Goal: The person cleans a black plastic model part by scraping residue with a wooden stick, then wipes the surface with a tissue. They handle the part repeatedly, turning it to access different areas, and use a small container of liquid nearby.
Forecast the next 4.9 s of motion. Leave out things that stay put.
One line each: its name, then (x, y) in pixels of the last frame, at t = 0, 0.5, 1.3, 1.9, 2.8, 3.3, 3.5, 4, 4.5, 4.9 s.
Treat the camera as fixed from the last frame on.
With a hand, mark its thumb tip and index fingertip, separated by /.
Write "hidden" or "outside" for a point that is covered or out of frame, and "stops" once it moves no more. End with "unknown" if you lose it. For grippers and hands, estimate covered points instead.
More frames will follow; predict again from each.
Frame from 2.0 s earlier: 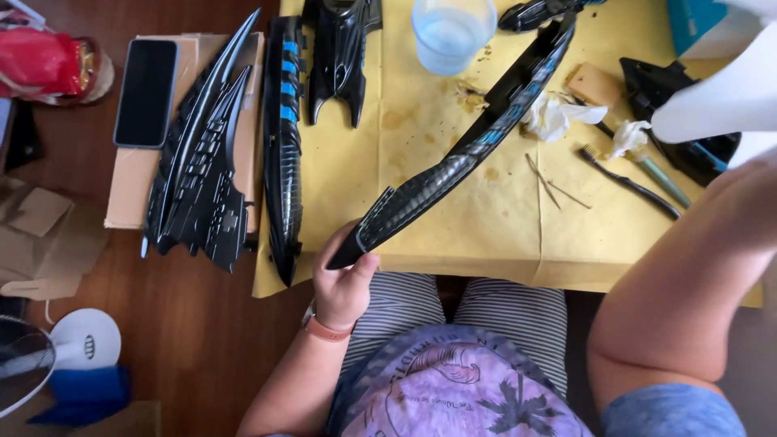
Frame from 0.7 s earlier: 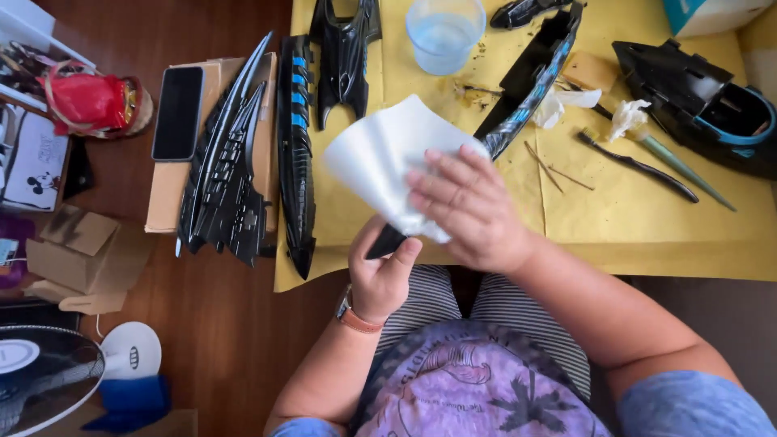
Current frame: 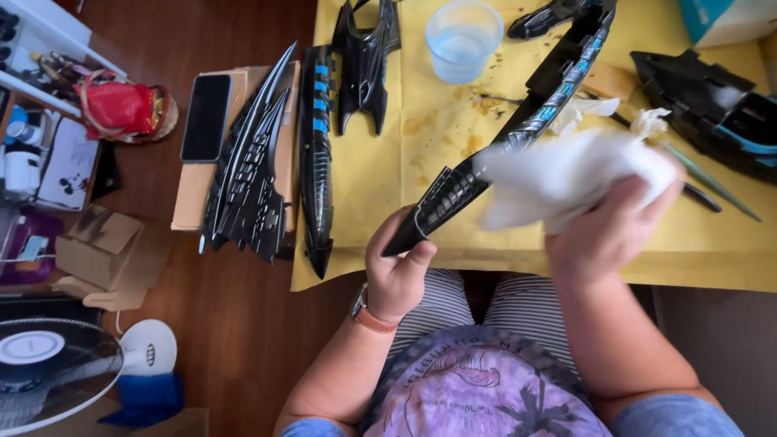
long curved black model part with blue stripes: (512, 136) (533, 149) (528, 143) (525, 151) (521, 166) (535, 141) (505, 125) (518, 146) (526, 149) (534, 137)
white tissue sheet: (571, 176) (428, 210) (486, 162) (451, 190) (540, 136) (476, 149) (472, 205) (583, 125) (591, 116) (489, 144)
left hand: (430, 246)/(433, 213) (449, 239)/(445, 219) (419, 235)/(430, 224) (430, 232)/(438, 216) (430, 247)/(437, 230) (441, 253)/(436, 229) (425, 245)/(418, 218) (451, 263)/(438, 232) (474, 277)/(460, 253) (469, 279)/(456, 253)
right hand: (637, 194)/(627, 169) (459, 257)/(428, 218) (528, 169)/(519, 166) (500, 200)/(484, 201) (563, 165)/(549, 167) (507, 189)/(493, 181) (516, 231)/(498, 223) (529, 170)/(535, 155) (547, 162)/(554, 162) (523, 169)/(509, 165)

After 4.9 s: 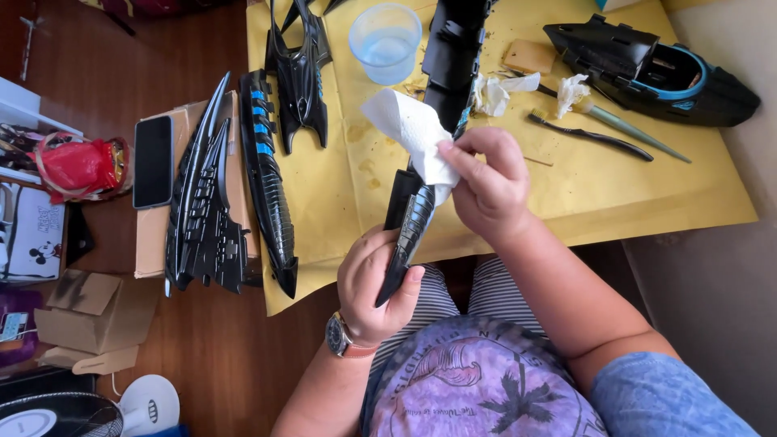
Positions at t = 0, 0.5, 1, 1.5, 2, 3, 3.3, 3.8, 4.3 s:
long curved black model part with blue stripes: (447, 121) (448, 108) (438, 101) (442, 121) (397, 204) (466, 138) (464, 149) (466, 150) (402, 233)
white tissue sheet: (415, 136) (417, 132) (417, 169) (411, 187) (439, 111) (369, 209) (382, 246) (369, 259) (433, 184)
left hand: (415, 267)/(401, 245) (403, 258)/(387, 233) (401, 242)/(388, 222) (409, 250)/(390, 235) (390, 258)/(369, 234) (404, 249)/(396, 233) (410, 265)/(401, 250) (395, 289)/(387, 268) (347, 310)/(348, 276)
right hand: (453, 153)/(437, 152) (436, 178)/(421, 178) (431, 209)/(415, 209) (409, 248)/(389, 234) (446, 172)/(423, 163) (389, 232)/(383, 213) (388, 245)/(383, 236) (380, 265)/(377, 245) (432, 180)/(433, 172)

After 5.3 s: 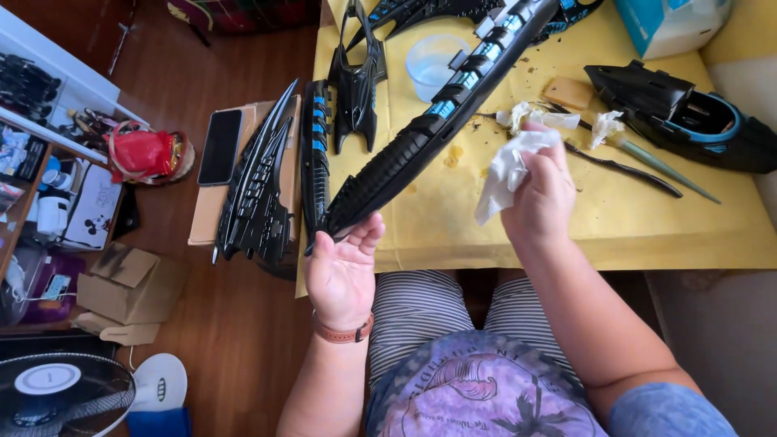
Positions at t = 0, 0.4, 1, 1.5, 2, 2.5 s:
long curved black model part with blue stripes: (435, 127) (473, 131) (468, 130) (478, 138) (342, 142) (373, 140)
white tissue sheet: (510, 172) (479, 191) (509, 153) (466, 178) (467, 197) (475, 191)
left hand: (323, 229)/(352, 215) (374, 250)/(393, 226) (445, 257)/(446, 233) (448, 252)/(442, 238) (360, 250)/(353, 230) (366, 237)/(371, 215)
right hand: (526, 156)/(529, 127) (491, 134)/(472, 137) (518, 142)/(517, 121) (467, 187)/(464, 197) (487, 187)/(473, 186) (407, 201)/(400, 186)

